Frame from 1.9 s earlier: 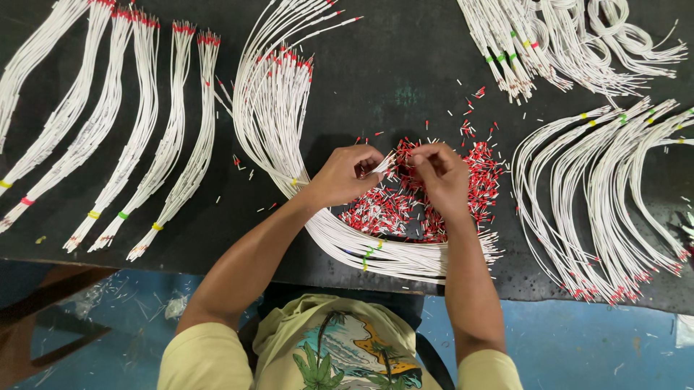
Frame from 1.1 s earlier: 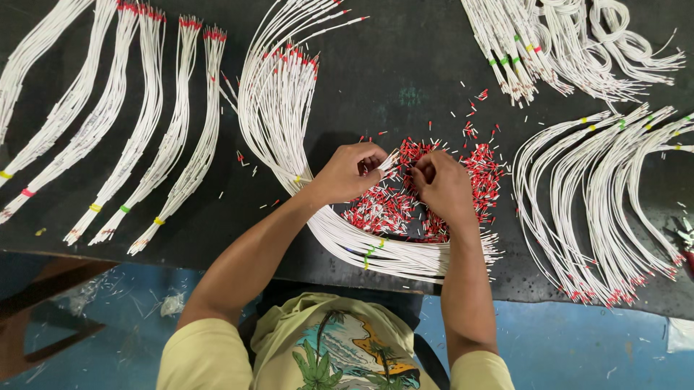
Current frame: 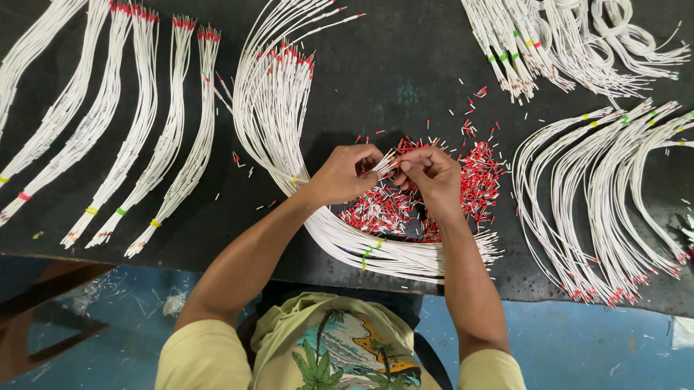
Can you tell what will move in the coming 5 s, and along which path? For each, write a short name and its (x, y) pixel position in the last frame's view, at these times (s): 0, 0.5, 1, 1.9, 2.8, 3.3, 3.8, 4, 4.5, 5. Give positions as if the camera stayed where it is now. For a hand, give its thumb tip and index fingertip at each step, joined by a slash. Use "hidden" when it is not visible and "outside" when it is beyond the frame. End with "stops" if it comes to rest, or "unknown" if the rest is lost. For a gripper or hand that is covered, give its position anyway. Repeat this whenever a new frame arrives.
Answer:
white wire bundle with red tips and yellow band: (248, 141) (253, 137) (246, 132) (235, 169) (241, 169) (247, 165) stops
left hand: (380, 176)/(383, 169) (385, 171)/(385, 163) (379, 167)/(383, 159) (367, 197)/(366, 188) (373, 199)/(371, 189) (377, 194)/(377, 186) stops
right hand: (406, 163)/(404, 159) (402, 164)/(401, 160) (417, 165)/(422, 159) (405, 185)/(410, 187) (402, 182)/(402, 178) (408, 180)/(408, 174) (399, 194)/(407, 189) (406, 188)/(410, 184) (401, 181)/(399, 176) (399, 180)/(396, 175)

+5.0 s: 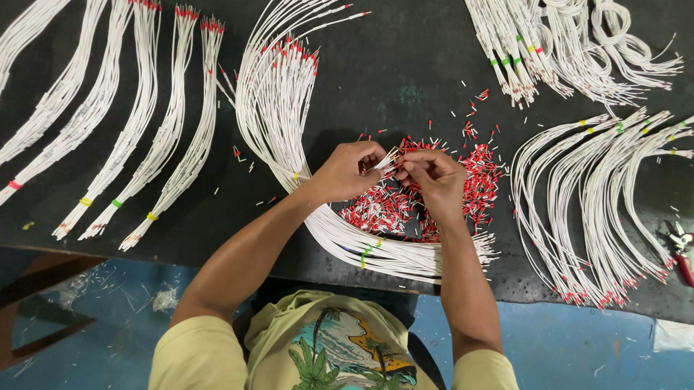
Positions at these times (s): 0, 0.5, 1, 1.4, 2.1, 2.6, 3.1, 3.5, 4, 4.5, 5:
right hand: (409, 162)/(407, 157) (398, 172)/(403, 154) (409, 181)/(420, 174) (412, 172)/(416, 171) (407, 164)/(404, 157) (398, 167)/(401, 163) (414, 172)/(422, 168) (406, 177)/(413, 174) (407, 171)/(406, 165) (400, 168)/(407, 169) (398, 169)/(400, 163)

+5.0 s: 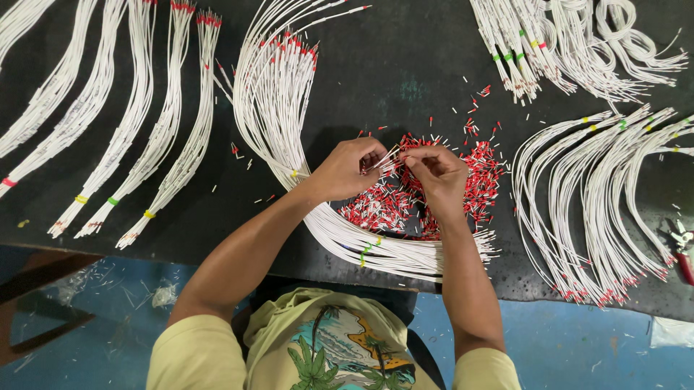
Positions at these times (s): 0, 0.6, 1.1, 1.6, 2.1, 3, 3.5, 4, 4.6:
right hand: (409, 159)/(411, 152) (400, 163)/(401, 156) (422, 161)/(430, 159) (414, 161)/(423, 161) (425, 152)/(429, 154) (413, 158)/(416, 154) (408, 160)/(409, 155) (400, 164)/(402, 158) (421, 164)/(431, 161)

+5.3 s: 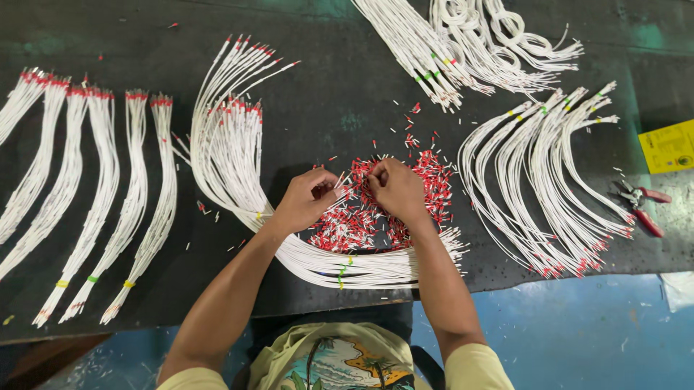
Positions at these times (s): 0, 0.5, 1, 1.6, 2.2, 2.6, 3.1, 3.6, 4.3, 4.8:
white wire bundle with red tips and yellow band: (207, 184) (210, 181) (212, 178) (212, 177) (209, 185) (210, 186) (210, 185) (202, 189) (209, 197) (207, 204)
left hand: (343, 190)/(339, 187) (345, 190)/(343, 184) (342, 191)/(342, 187) (338, 191)/(337, 186) (344, 197)/(343, 189) (345, 192)/(342, 188) (344, 192)/(342, 187) (340, 196)/(340, 186) (324, 196)/(324, 192) (324, 199)/(324, 195)
right hand: (369, 177)/(376, 175) (373, 176)/(378, 172) (370, 179)/(378, 175) (373, 162)/(376, 161) (368, 167)/(362, 163) (367, 169)/(364, 165) (368, 173)/(364, 170) (351, 178)/(352, 173) (365, 182)/(376, 178) (367, 184)/(372, 182)

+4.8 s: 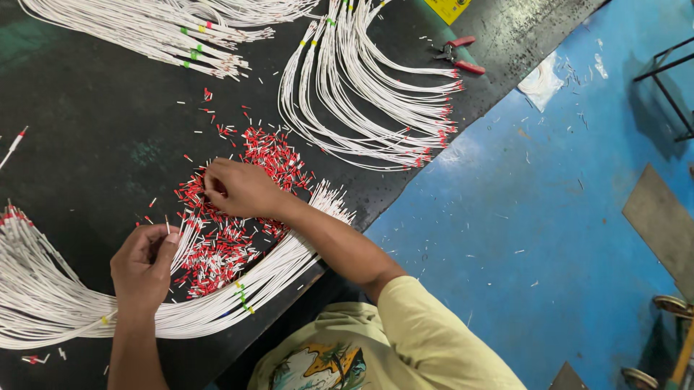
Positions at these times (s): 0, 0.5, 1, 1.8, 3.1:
white wire bundle with red tips and yellow band: (24, 340) (6, 334) (12, 326) (52, 307) (65, 297)
left hand: (177, 233)/(175, 229) (182, 228)/(182, 222) (187, 224)/(185, 216) (190, 217)/(187, 210) (178, 264)/(175, 252)
right hand: (204, 192)/(208, 186) (189, 184)/(182, 178) (180, 184)/(174, 184) (196, 186)/(188, 183) (206, 198)/(202, 198)

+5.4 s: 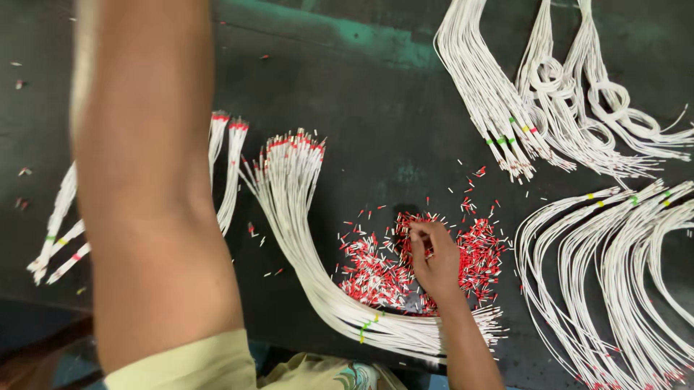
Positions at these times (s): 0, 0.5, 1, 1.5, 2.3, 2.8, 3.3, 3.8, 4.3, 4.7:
white wire bundle with yellow band: hidden hidden hidden (321, 331) (307, 344) (277, 359) (264, 368) (266, 367) (265, 359) (265, 358)
right hand: (414, 235)/(414, 225) (414, 233)/(412, 224) (420, 238)/(418, 232) (401, 279)/(399, 276) outside outside outside outside outside outside

